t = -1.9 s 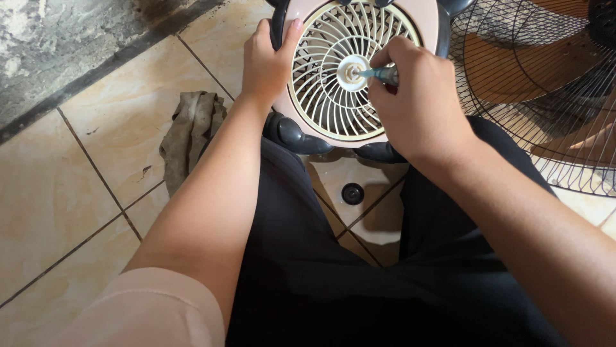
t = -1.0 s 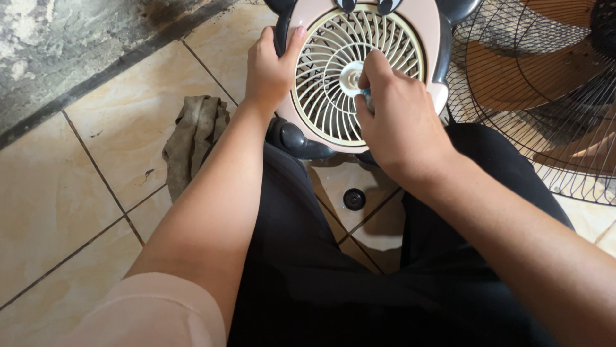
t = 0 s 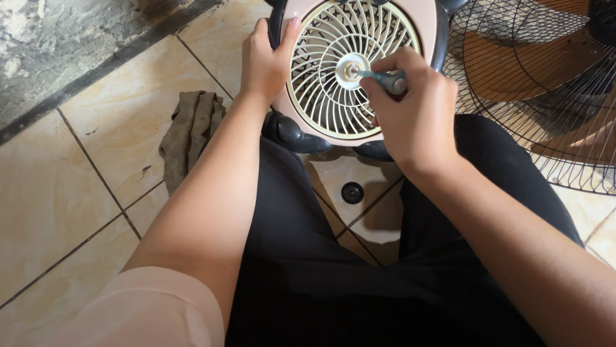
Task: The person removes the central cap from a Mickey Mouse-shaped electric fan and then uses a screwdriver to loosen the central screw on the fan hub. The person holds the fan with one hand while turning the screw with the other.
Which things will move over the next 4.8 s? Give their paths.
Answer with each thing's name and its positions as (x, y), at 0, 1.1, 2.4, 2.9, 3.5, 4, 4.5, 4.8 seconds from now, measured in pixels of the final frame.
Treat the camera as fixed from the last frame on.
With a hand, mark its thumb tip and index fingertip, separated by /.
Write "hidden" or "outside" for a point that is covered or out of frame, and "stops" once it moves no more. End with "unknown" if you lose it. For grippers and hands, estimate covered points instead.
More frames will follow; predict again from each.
translucent blue screwdriver: (384, 79) (383, 79) (383, 65) (395, 77) (381, 77) (380, 75) (377, 73) (375, 71)
right hand: (365, 82)/(374, 72) (366, 82)/(381, 76) (367, 75)/(376, 52) (380, 78)/(381, 69) (368, 80)/(368, 66) (370, 82)/(368, 68) (364, 79)/(364, 67) (358, 68)/(375, 60)

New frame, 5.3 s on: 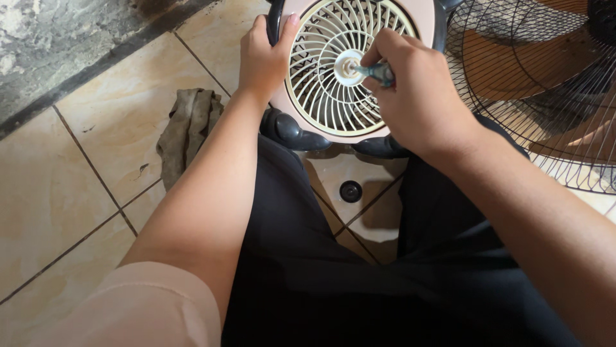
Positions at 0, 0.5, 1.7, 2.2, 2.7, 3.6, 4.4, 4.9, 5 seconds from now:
translucent blue screwdriver: (376, 72) (373, 79) (377, 69) (367, 59) (368, 77) (385, 64) (382, 75) stops
right hand: (366, 82)/(370, 64) (359, 89)/(364, 67) (368, 76)/(369, 60) (349, 66)/(356, 60) (364, 87)/(349, 77) (364, 67)/(388, 56) (374, 86)/(367, 73) (366, 73)/(392, 64) (364, 71)/(384, 60)

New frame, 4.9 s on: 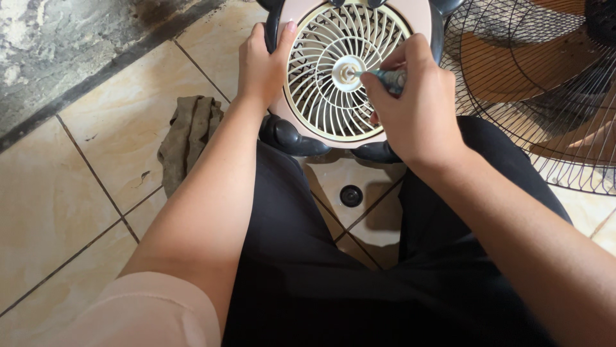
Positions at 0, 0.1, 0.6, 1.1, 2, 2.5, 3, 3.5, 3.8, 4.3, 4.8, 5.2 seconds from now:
Mickey Mouse-shaped electric fan: (350, 70) (350, 70) (350, 70) (350, 69) (353, 69) (354, 65) (356, 66) (355, 70) (357, 74) (368, 71) (380, 57) (393, 61)
translucent blue screwdriver: (385, 78) (381, 81) (374, 85) (382, 84) (412, 92) (397, 88) (393, 89) (495, 65) (485, 95) (481, 96) (500, 99) (521, 101)
left hand: (292, 25)/(279, 45) (292, 25)/(280, 45) (293, 24)/(281, 43) (292, 24)/(279, 42) (297, 34)/(283, 51) (297, 31)/(285, 48) (297, 32)/(285, 49) (296, 33)/(282, 48) (297, 35)/(283, 49) (308, 27)/(290, 41) (319, 17)/(294, 32) (326, 23)/(301, 43)
right hand: (366, 81)/(391, 73) (364, 80)/(383, 69) (366, 93)/(370, 75) (376, 97)/(368, 81) (404, 83)/(401, 84) (388, 78)/(387, 79) (382, 78)/(386, 76) (517, 22)/(498, 64) (474, 53)/(464, 74) (455, 59)/(453, 87) (474, 55)/(468, 87) (491, 53)/(487, 89)

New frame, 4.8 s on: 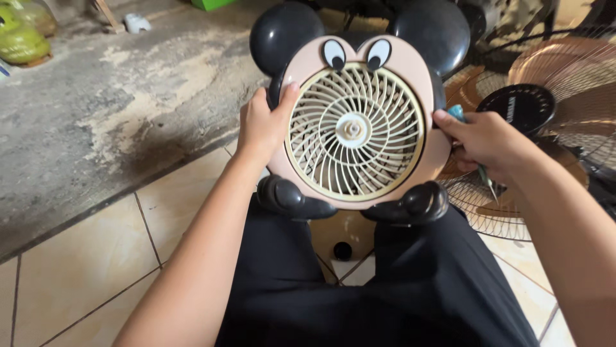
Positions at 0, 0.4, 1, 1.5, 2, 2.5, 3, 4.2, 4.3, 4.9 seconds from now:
Mickey Mouse-shaped electric fan: (354, 118) (365, 120) (380, 130) (370, 138) (371, 144) (365, 145) (361, 145) (363, 143) stops
translucent blue screwdriver: (472, 149) (491, 150) (520, 163) (546, 157) (513, 143) (451, 164) (409, 164) (415, 136) (413, 133) (412, 122)
left hand: (296, 87)/(278, 100) (301, 91)/(284, 108) (316, 104)/(293, 114) (307, 114)/(293, 127) (307, 116)/(295, 125) (303, 118)/(292, 127) (299, 118)/(287, 132) stops
right hand: (439, 113)/(440, 140) (453, 110)/(458, 141) (478, 120)/(481, 152) (488, 139)/(485, 165) (542, 161)/(527, 172) (441, 154)/(442, 155) (383, 166)/(385, 149) (385, 153)/(376, 140) (385, 152)/(380, 138) (391, 140)/(384, 130)

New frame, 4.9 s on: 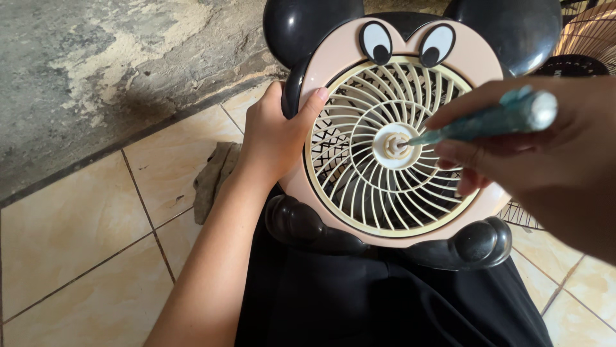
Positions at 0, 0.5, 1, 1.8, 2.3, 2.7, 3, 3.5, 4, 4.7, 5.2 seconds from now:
translucent blue screwdriver: (481, 122) (472, 133) (466, 132) (482, 156) (495, 146) (477, 158) (487, 149) (490, 142) (508, 141) (476, 128) (487, 131)
right hand: (448, 143)/(439, 128) (431, 145)/(433, 135) (430, 149)/(445, 130) (447, 173)/(436, 138) (449, 156)/(471, 128) (441, 161)/(455, 131) (454, 159)/(469, 128) (450, 148)/(466, 125) (478, 145)/(489, 125) (444, 134)/(465, 116) (461, 143)/(482, 107)

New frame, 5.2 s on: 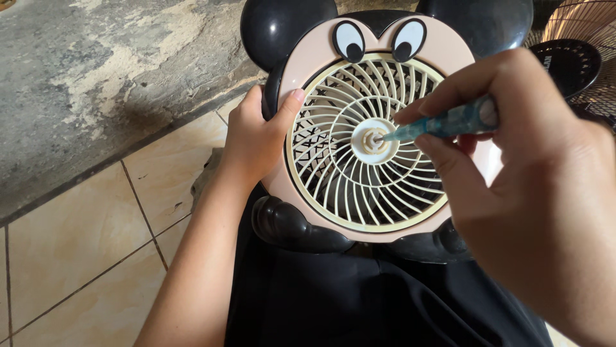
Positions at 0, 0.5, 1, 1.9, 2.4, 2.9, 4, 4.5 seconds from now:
translucent blue screwdriver: (445, 123) (435, 148) (433, 132) (450, 135) (453, 126) (452, 126) (452, 116) (455, 117)
right hand: (422, 137)/(436, 98) (401, 161)/(415, 131) (418, 149)/(421, 109) (429, 148)/(461, 108) (444, 138)/(459, 95) (439, 142)/(467, 92) (458, 129)/(476, 72) (440, 122)/(475, 74)

